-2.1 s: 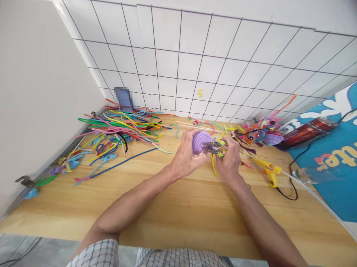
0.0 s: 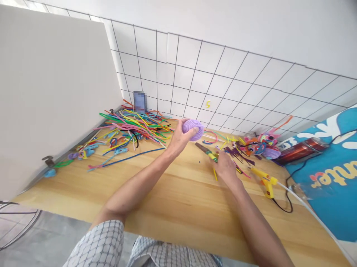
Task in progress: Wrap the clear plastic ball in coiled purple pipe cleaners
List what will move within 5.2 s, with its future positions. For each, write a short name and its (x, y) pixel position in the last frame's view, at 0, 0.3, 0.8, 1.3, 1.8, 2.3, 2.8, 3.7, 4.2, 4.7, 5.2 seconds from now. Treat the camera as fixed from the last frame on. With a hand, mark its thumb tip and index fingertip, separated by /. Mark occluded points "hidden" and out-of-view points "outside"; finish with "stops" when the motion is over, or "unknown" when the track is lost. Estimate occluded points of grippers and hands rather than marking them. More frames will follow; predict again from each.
clear plastic ball with purple pipe cleaner coil: (192, 130) (192, 134) (188, 157) (190, 167) (191, 168) (192, 170) (189, 166) (188, 165) (191, 171) (187, 164) (189, 167)
yellow and green pliers: (210, 154) (196, 152) (192, 157) stops
left hand: (197, 128)/(190, 121) (196, 132)/(190, 125) (192, 162)/(187, 150) (195, 172)/(191, 159) (195, 174)/(192, 160) (194, 177)/(194, 163) (193, 170)/(190, 157) (193, 169)/(189, 157) (196, 176)/(195, 164) (192, 167)/(188, 156) (191, 166)/(190, 159)
right hand: (212, 158)/(215, 152) (195, 155)/(203, 151) (199, 169)/(200, 160) (202, 170)/(201, 171) (198, 171)/(199, 174) (198, 170)/(199, 173) (197, 171)/(198, 166) (195, 173)/(195, 173) (197, 171)/(197, 173) (200, 169)/(199, 169) (199, 171)/(200, 166)

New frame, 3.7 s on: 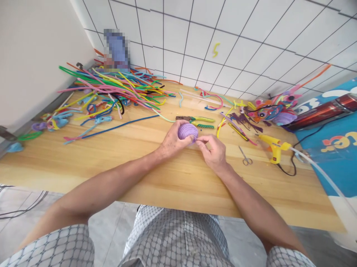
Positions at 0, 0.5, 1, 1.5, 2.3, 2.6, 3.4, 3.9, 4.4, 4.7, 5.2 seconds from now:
clear plastic ball with purple pipe cleaner coil: (188, 133) (191, 139) (187, 132) (189, 135) (190, 136) (182, 125) (173, 114) (181, 123) (184, 129) (189, 134) (195, 139)
left hand: (193, 137)/(188, 124) (197, 145)/(196, 131) (193, 134)/(187, 122) (191, 134)/(190, 126) (194, 135)/(191, 126) (187, 124)/(180, 116) (177, 111)/(168, 104) (186, 122)/(179, 115) (190, 126)/(185, 120) (193, 130)/(190, 125) (196, 138)/(197, 130)
right hand: (197, 141)/(196, 142) (199, 139)/(198, 141) (202, 137)/(201, 137) (201, 139)/(202, 133) (201, 138)/(201, 141) (210, 133)/(211, 135) (232, 125)/(233, 124) unknown

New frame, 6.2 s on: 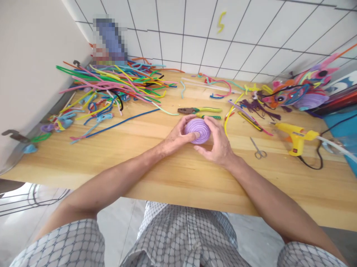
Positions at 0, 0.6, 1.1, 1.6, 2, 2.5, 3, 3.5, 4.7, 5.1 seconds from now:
clear plastic ball with purple pipe cleaner coil: (197, 131) (193, 126) (195, 129) (202, 142) (199, 138) (194, 127) (189, 124) (188, 126) stops
small silver scissors: (258, 151) (258, 151) (252, 145) (237, 140) (219, 134) (218, 123) (206, 139) (211, 139) stops
left hand: (200, 134)/(197, 118) (197, 129)/(193, 114) (200, 132)/(195, 117) (201, 144)/(209, 130) (196, 141)/(206, 128) (196, 132)/(196, 119) (197, 132)/(185, 112) (196, 134)/(184, 113) (197, 138)/(191, 116) (197, 138)/(191, 116)
right hand: (195, 145)/(205, 118) (252, 137)/(253, 136) (251, 145)/(253, 148) (211, 131)/(213, 135) (219, 133)/(209, 138) (218, 138)/(211, 136) (208, 148)/(205, 146) (212, 146)/(208, 144) (210, 146)/(206, 145) (209, 148)/(206, 147)

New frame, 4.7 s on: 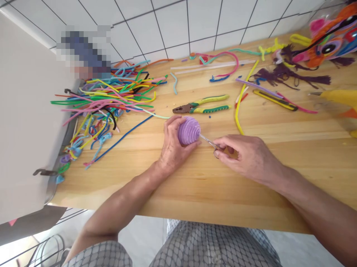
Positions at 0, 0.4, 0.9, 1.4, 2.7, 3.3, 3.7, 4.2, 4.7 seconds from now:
small silver scissors: (214, 145) (214, 147) (211, 148) (210, 149) (209, 150) (208, 149) (208, 145) (212, 144) (257, 121)
left hand: (201, 141)/(186, 119) (200, 141)/(186, 119) (199, 141)/(184, 120) (196, 138)/(183, 121) (197, 138)/(182, 120) (196, 138)/(180, 119) (195, 137)/(179, 119) (194, 135)/(177, 117) (191, 132)/(176, 118)
right hand: (218, 150)/(213, 148) (217, 152)/(214, 151) (212, 154)/(212, 157) (212, 155)/(211, 156) (210, 156)/(209, 158) (208, 153)/(205, 154) (211, 150)/(209, 152) (213, 148)/(209, 148) (260, 122)/(253, 128)

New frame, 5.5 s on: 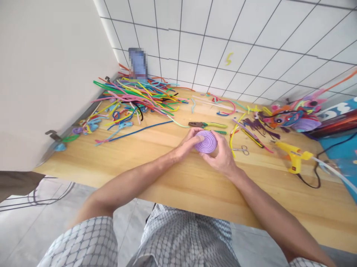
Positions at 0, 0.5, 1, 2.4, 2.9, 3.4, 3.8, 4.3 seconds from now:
left hand: (204, 137)/(202, 132) (208, 143)/(203, 135) (208, 143)/(203, 136) (203, 137)/(205, 134) (211, 149)/(205, 131) (213, 152)/(203, 126) (204, 138)/(212, 130) (205, 139)/(215, 133)
right hand: (201, 151)/(210, 130) (202, 153)/(210, 132) (202, 154)/(209, 132) (200, 154)/(209, 132) (200, 153)/(214, 131) (198, 157)/(211, 134) (204, 157)/(215, 134) (205, 157)/(215, 134)

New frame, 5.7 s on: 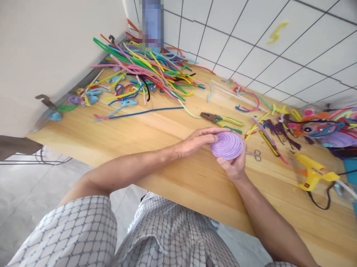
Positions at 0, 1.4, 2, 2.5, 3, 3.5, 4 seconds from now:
clear plastic ball with purple pipe cleaner coil: (227, 146) (221, 143) (220, 144) (219, 144) (218, 144) (217, 136) (217, 136)
left hand: (219, 139)/(231, 134) (225, 140)/(222, 131) (223, 139)/(219, 128) (220, 161)/(223, 131) (221, 154)/(220, 130) (222, 142)/(219, 114) (228, 212)/(232, 187)
right hand: (216, 158)/(233, 134) (226, 150)/(224, 135) (231, 146)/(221, 133) (226, 145)/(225, 134) (232, 140)/(228, 135) (247, 143)/(247, 136) (211, 194)/(207, 183)

